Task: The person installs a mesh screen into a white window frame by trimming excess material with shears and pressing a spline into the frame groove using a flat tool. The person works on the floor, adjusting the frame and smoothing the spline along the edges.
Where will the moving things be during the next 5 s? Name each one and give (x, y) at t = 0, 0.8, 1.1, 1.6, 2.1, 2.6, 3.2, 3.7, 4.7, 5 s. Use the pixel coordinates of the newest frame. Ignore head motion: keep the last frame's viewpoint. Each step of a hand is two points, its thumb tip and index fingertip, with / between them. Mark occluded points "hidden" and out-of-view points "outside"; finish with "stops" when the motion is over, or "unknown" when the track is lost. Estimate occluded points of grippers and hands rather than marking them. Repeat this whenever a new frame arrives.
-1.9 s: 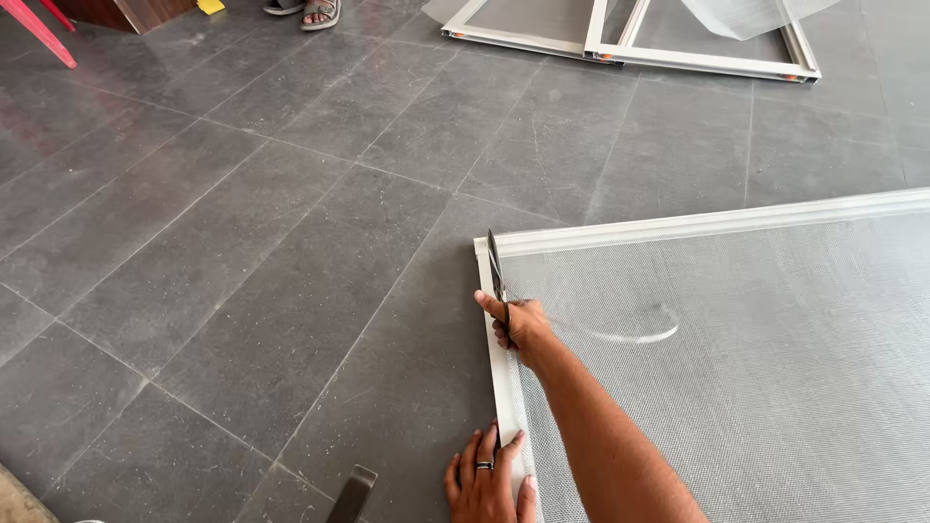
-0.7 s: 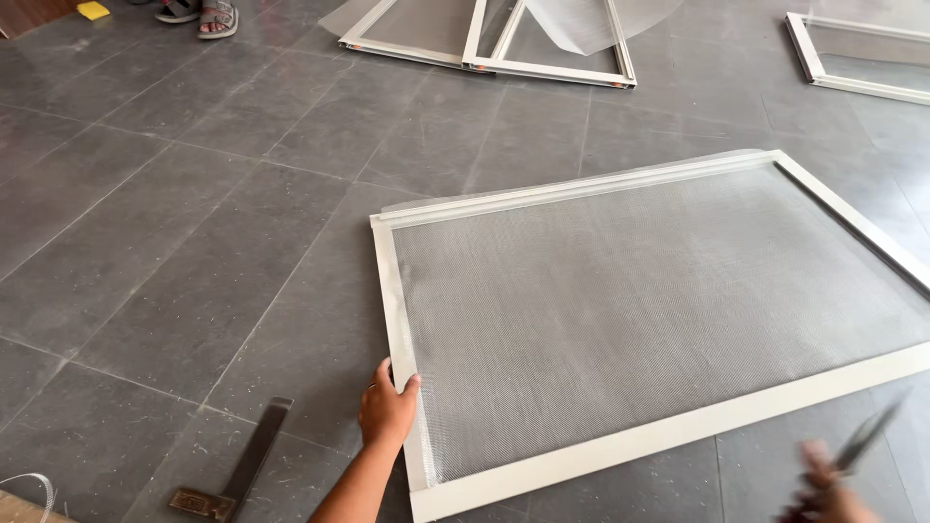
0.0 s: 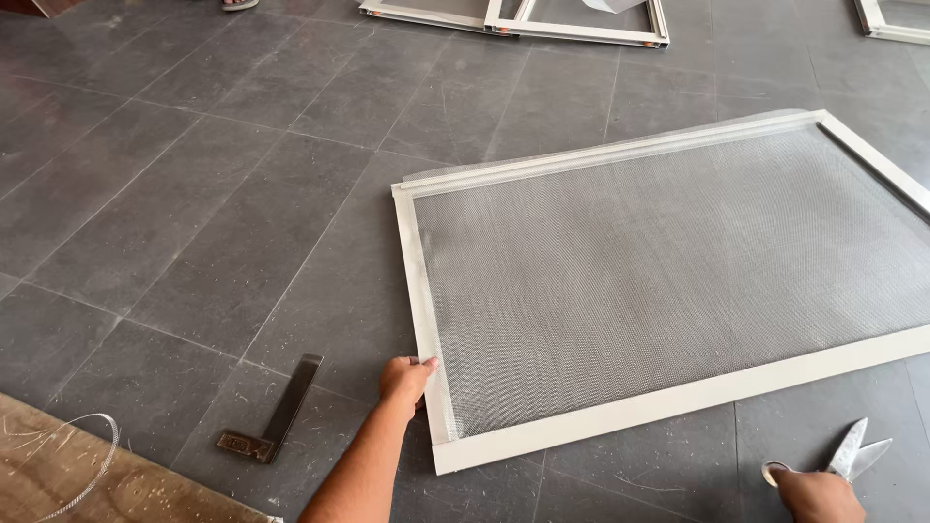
white window frame with mesh screen: (651, 273) (555, 268) (528, 230) (535, 246) (544, 264) stops
metal shears with brass handles: (836, 472) (870, 479) stops
dark metal try square: (283, 414) (283, 414) (283, 414) (283, 414) (254, 403) (254, 418) stops
left hand: (437, 360)/(432, 368) (475, 448)/(477, 458) (544, 450)/(543, 455) (389, 418)/(373, 417) (273, 417)/(233, 413) (566, 465)/(582, 435) (602, 490)/(617, 466) (674, 495)/(674, 481) (648, 486)/(645, 461) (639, 469)/(633, 463)
right hand: (771, 464)/(844, 503) (643, 376)/(669, 355) (649, 413)/(683, 376) (677, 420)/(696, 391) (694, 416)/(696, 379) (615, 486)/(595, 441) (708, 506)/(700, 480) (702, 502)/(701, 482) (687, 499)/(688, 476) (664, 476)/(663, 467)

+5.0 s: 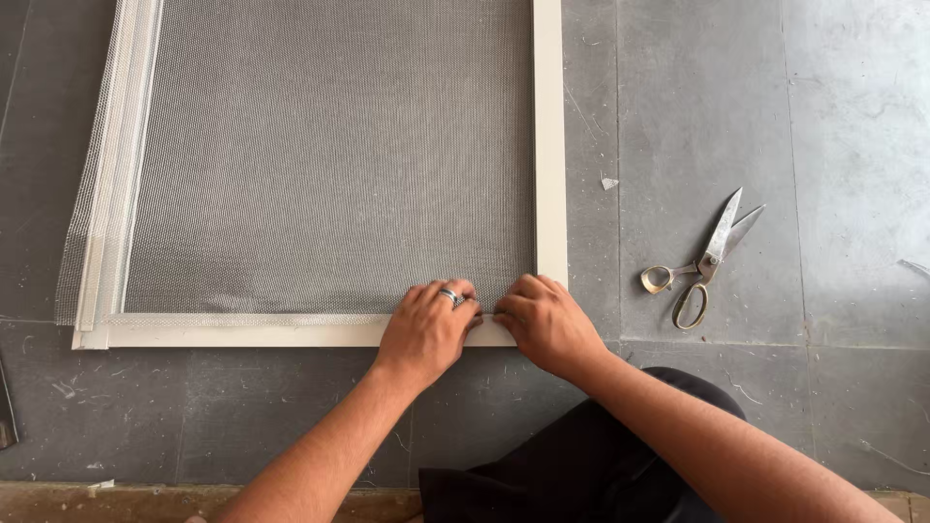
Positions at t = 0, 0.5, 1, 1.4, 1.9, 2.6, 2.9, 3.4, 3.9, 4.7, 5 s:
left hand: (475, 318)/(470, 311) (439, 333)/(442, 303) (428, 289)/(419, 291) (383, 324)/(385, 301) (372, 316)/(369, 300) (337, 321)/(334, 310) (300, 327)/(300, 314) (263, 350)/(266, 316) (256, 327)/(249, 316) (191, 337)/(195, 330) (138, 358)/(145, 331)
right hand: (500, 319)/(500, 309) (469, 330)/(471, 308) (443, 293)/(451, 293) (407, 325)/(415, 309) (382, 311)/(399, 299) (356, 311)/(371, 300) (320, 329)/(332, 316) (293, 340)/(302, 323) (264, 327)/(282, 320) (210, 334)/(233, 323) (164, 360)/(180, 338)

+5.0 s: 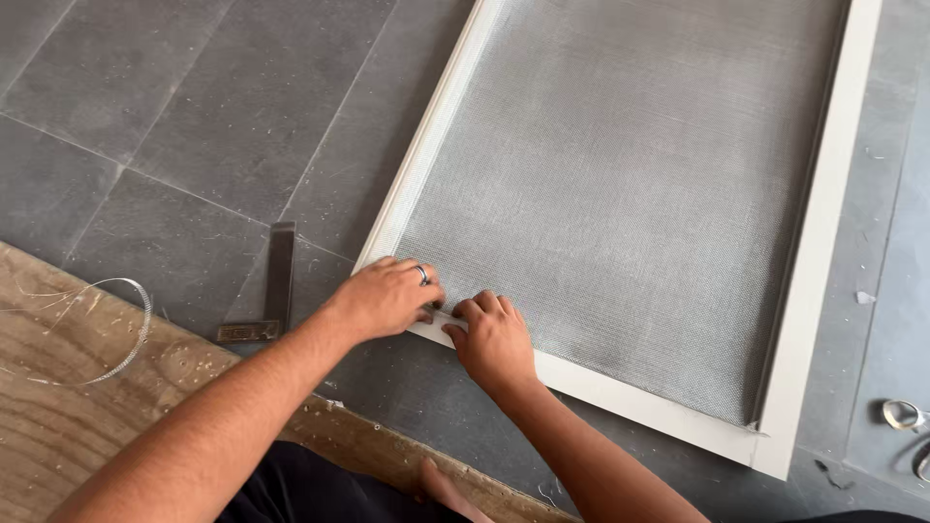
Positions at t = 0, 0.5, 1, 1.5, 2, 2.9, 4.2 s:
white window frame with mesh screen: (639, 138) (639, 138) (639, 138) (639, 138) (639, 138) (613, 105) (655, 168)
dark metal try square: (278, 291) (278, 291) (278, 291) (278, 291) (278, 291) (271, 318) (777, 384)
left hand: (429, 322)/(436, 301) (411, 322)/(404, 300) (381, 297)/(374, 301) (340, 304)/(342, 293) (344, 279)/(344, 249) (282, 345)/(237, 338) (703, 429)/(690, 416)
right hand: (448, 329)/(459, 315) (431, 316)/(444, 309) (399, 303)/(411, 302) (359, 317)/(372, 307) (397, 309)/(404, 296) (734, 393)/(767, 368) (791, 355)/(808, 346)

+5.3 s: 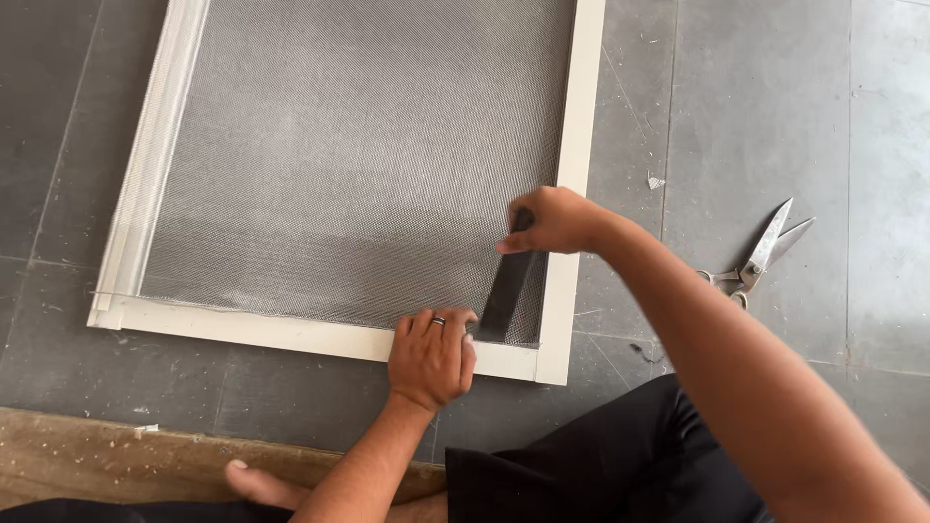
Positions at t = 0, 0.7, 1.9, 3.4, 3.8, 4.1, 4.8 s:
dark metal try square: (509, 279) (463, 276) (497, 282) (381, 265) (367, 298) (419, 264) (352, 247)
left hand: (465, 335)/(468, 316) (408, 318)/(411, 297) (397, 312)/(403, 292) (346, 301)/(351, 280) (346, 301)/(351, 283) (344, 297)/(349, 277) (316, 283)/(317, 267)
right hand: (503, 256)/(529, 244) (457, 248)/(483, 232) (493, 259)/(519, 236) (383, 250)/(411, 232) (368, 301)/(401, 268) (424, 242)/(449, 227) (363, 232)/(387, 223)

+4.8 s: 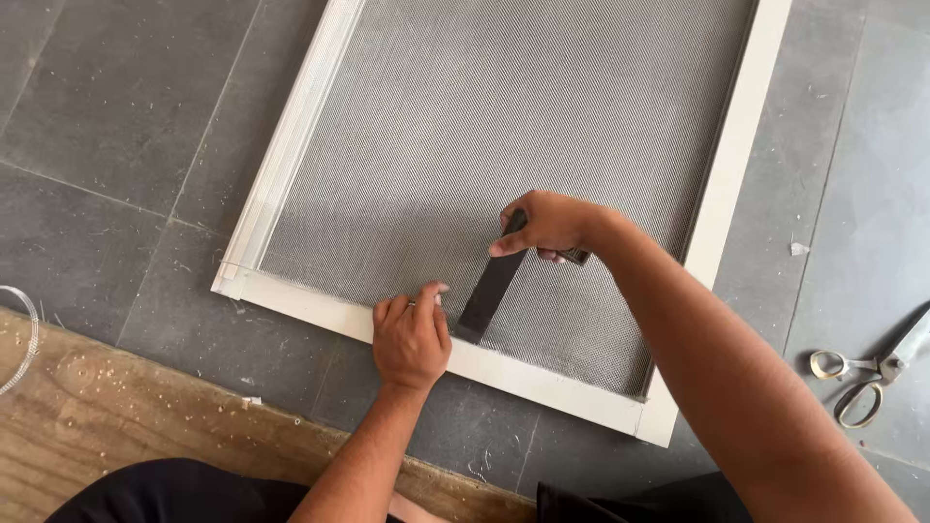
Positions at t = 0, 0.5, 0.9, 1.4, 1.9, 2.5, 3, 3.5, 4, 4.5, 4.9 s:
dark metal try square: (498, 276) (503, 311) (552, 310) (483, 306) (427, 260) (412, 300) (431, 293) (382, 256) (371, 313) (342, 233) (248, 266)
left hand: (438, 299)/(442, 283) (434, 302)/(436, 281) (435, 304)/(437, 286) (427, 303)/(430, 283) (297, 271)/(232, 267) (299, 270)/(229, 268) (314, 274)/(236, 275) (300, 276)/(222, 277) (296, 281)/(232, 275) (222, 268)/(184, 251) (222, 266)/(180, 249)
right hand: (493, 256)/(512, 249) (485, 311)/(508, 289) (543, 308)/(566, 293) (472, 306)/(489, 280) (422, 247)/(445, 241) (405, 288)/(424, 271) (420, 285)/(439, 276) (379, 238)/(398, 235) (354, 306)/(378, 291) (345, 219)/(368, 216) (237, 237)/(240, 220)

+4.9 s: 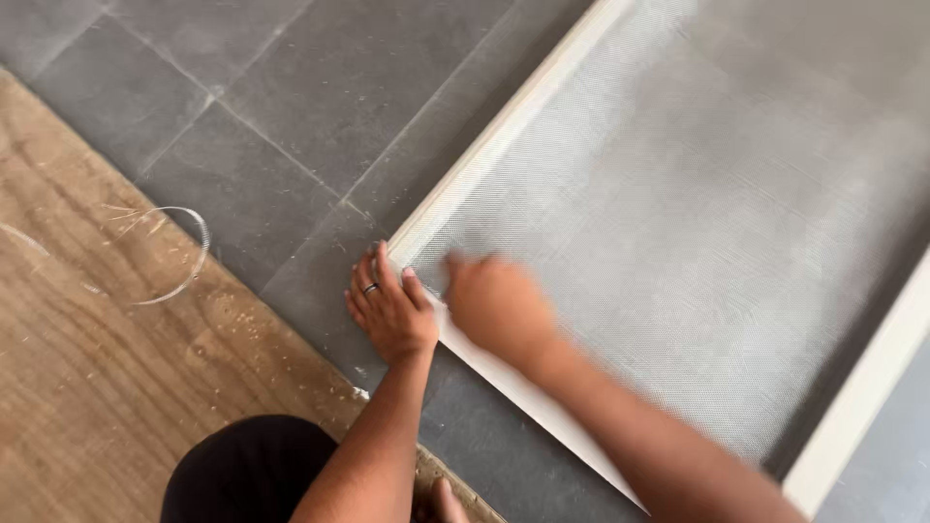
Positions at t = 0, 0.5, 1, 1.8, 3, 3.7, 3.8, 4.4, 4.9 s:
dark metal try square: (458, 288) (452, 278) (444, 263) (444, 255) (821, 481) (910, 475) (914, 465) outside outside
left hand: (409, 272)/(378, 245) (412, 276)/(382, 248) (410, 281)/(386, 245) (409, 291)/(382, 252) (405, 297)/(371, 265) (669, 504)/(683, 443) (666, 504)/(685, 437) outside outside
right hand: (458, 259)/(466, 245) (450, 266)/(471, 250) (442, 241)/(461, 225) (436, 236)/(451, 225) (833, 477)/(855, 479) outside outside outside outside

